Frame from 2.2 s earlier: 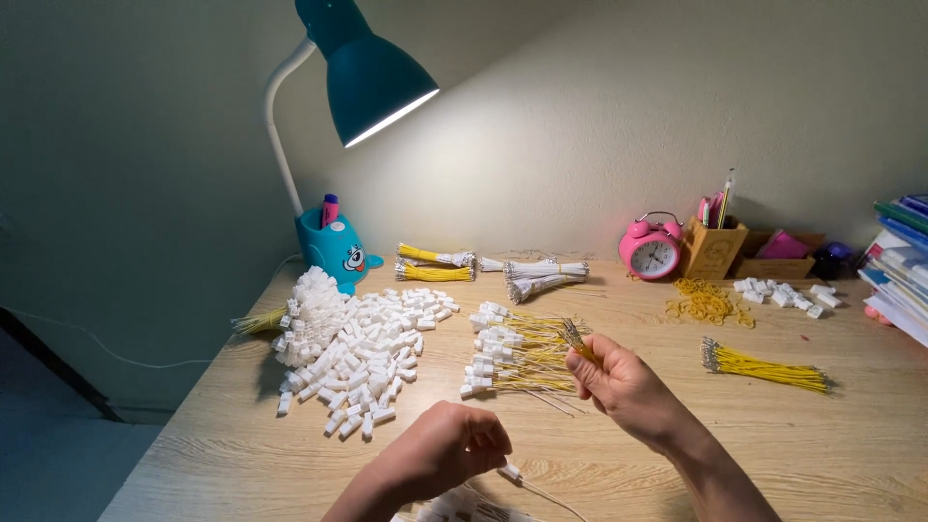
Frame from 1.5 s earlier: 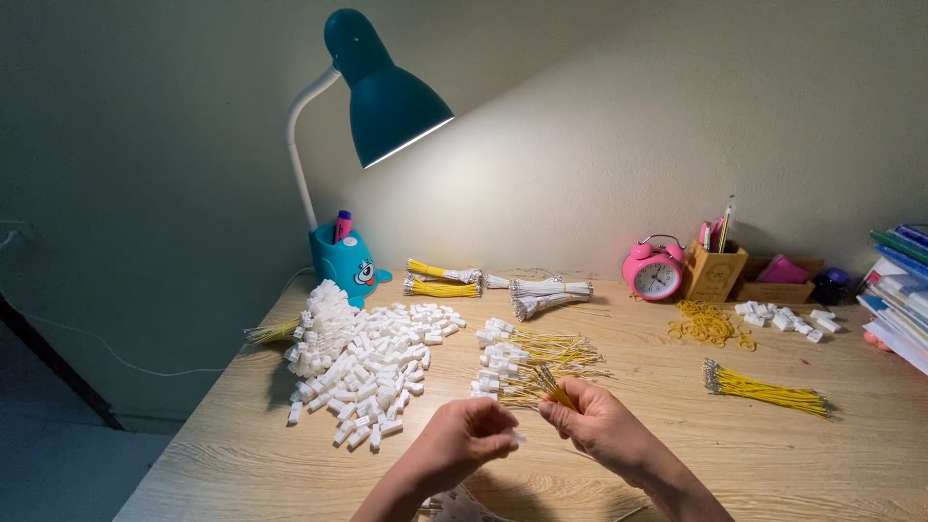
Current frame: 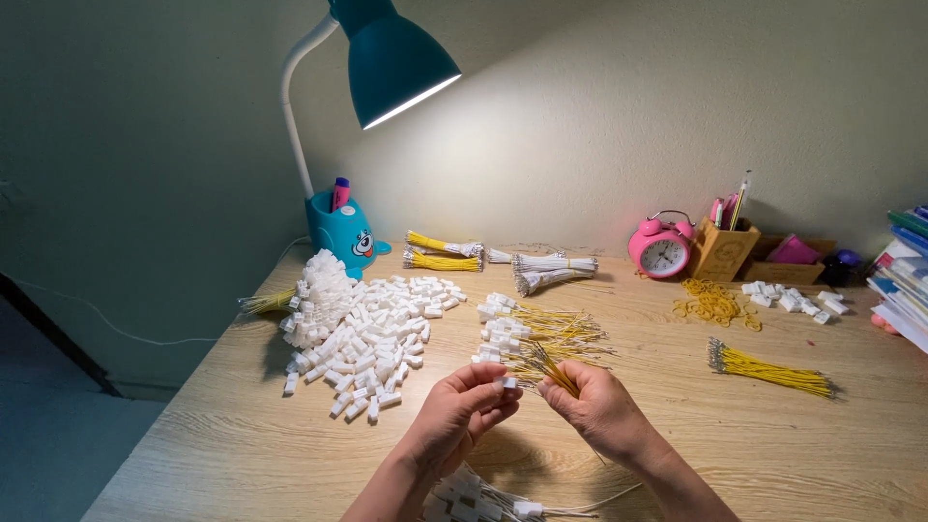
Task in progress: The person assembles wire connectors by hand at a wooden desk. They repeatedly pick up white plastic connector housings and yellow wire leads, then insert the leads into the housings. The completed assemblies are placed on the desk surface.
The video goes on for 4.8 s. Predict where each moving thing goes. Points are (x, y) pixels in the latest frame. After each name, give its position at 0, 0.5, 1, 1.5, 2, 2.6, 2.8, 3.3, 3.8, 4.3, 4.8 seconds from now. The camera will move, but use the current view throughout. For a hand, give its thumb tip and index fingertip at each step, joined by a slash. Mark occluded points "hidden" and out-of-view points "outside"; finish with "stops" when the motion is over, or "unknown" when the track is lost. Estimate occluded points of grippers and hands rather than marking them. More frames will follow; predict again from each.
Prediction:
bunch of yellow wire leads: (560, 377) (559, 380) (555, 381) (554, 381) (564, 380) (559, 381) (557, 381) (553, 381) (549, 385) (614, 341) (619, 332)
white connector with wire: (509, 383) (512, 386) (516, 390) (519, 391) (516, 387) (518, 389) (519, 390) (521, 390) (523, 393) (490, 366) (478, 382)
left hand: (507, 386)/(503, 374) (505, 382)/(511, 376) (511, 389)/(515, 380) (511, 389)/(514, 380) (509, 385)/(513, 377) (509, 386)/(513, 378) (512, 388)/(516, 380) (515, 389)/(516, 382) (517, 391)/(519, 385) (496, 363)/(499, 352) outside/(542, 488)
right hand: (540, 385)/(566, 401) (540, 386)/(568, 403) (540, 391)/(571, 406) (544, 394)/(573, 409) (547, 389)/(579, 406) (546, 392)/(569, 409) (543, 393)/(568, 408) (541, 395)/(565, 408) (535, 393)/(567, 409) (603, 347)/(596, 352) (604, 341)/(601, 354)

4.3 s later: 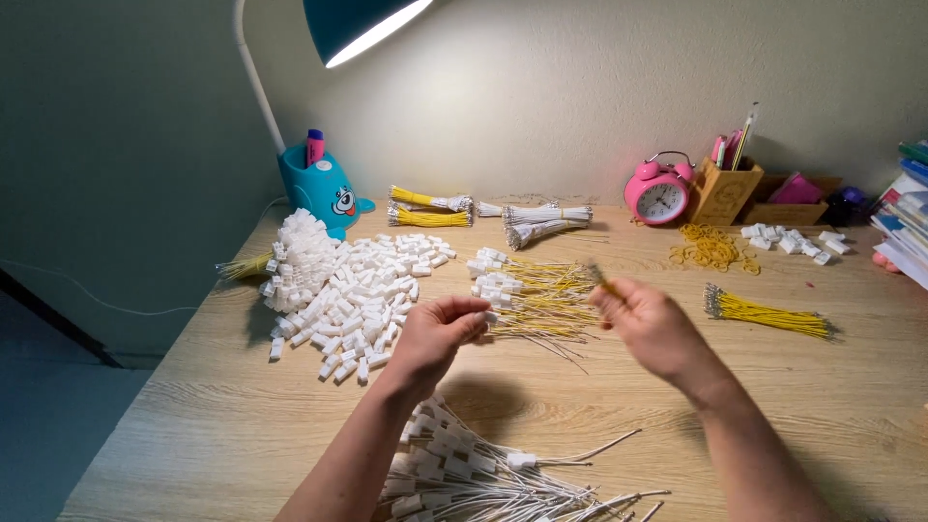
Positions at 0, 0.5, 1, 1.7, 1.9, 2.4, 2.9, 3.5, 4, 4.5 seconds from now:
bunch of yellow wire leads: (609, 290) (614, 280) (565, 318) (549, 339) (545, 329) (561, 323) (562, 326) (551, 330) stops
white connector with wire: (480, 322) (469, 338) (469, 338) hidden hidden hidden hidden hidden hidden hidden
white connector with wire: (521, 460) (527, 445) (533, 430) (518, 353) (516, 354) (512, 344) stops
left hand: (487, 318)/(490, 307) (535, 481)/(536, 438) (539, 433)/(533, 428) (521, 341)/(519, 351) (518, 339)/(515, 350) (507, 330)/(511, 333) (499, 325)/(507, 328) (502, 323)/(508, 331) stops
right hand: (597, 297)/(589, 303) (598, 291)/(595, 304) (547, 323)/(562, 340) (530, 350)/(554, 360) (532, 339)/(554, 357) (540, 332)/(554, 345) (538, 336)/(553, 348) (536, 339)/(570, 353) stops

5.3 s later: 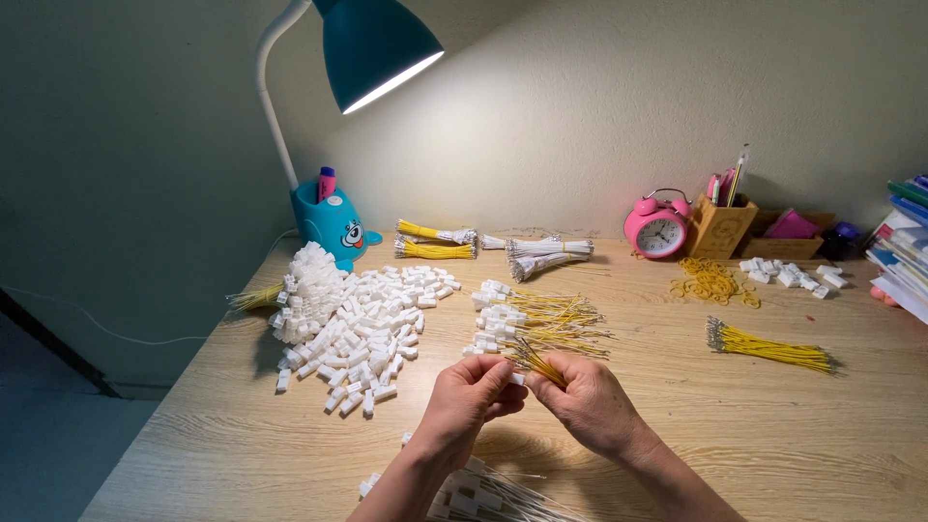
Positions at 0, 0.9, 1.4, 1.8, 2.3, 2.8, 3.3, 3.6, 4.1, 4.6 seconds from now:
bunch of yellow wire leads: (547, 370) (637, 307) (550, 360) (541, 364) (550, 370) (548, 374) (553, 365) (562, 360) (557, 364) (552, 365)
white connector with wire: (516, 378) (482, 383) (482, 383) (482, 383) hidden hidden hidden hidden hidden hidden
left hand: (509, 363)/(513, 370) (479, 432)/(488, 408) (477, 475)/(480, 464) (478, 481)/(481, 479) (512, 374)/(512, 387) (512, 378)/(514, 387) (511, 371)/(510, 383) (504, 365)/(515, 371) (495, 354)/(508, 372) (498, 356)/(510, 379)
right hand: (528, 377)/(557, 395) (622, 313)/(611, 326) (535, 370)/(546, 382) (529, 379)/(544, 395) (527, 387)/(552, 400) (525, 393)/(543, 405) (529, 377)/(530, 380) (539, 369)/(551, 382) (540, 375)/(578, 390) (541, 380)/(569, 393)

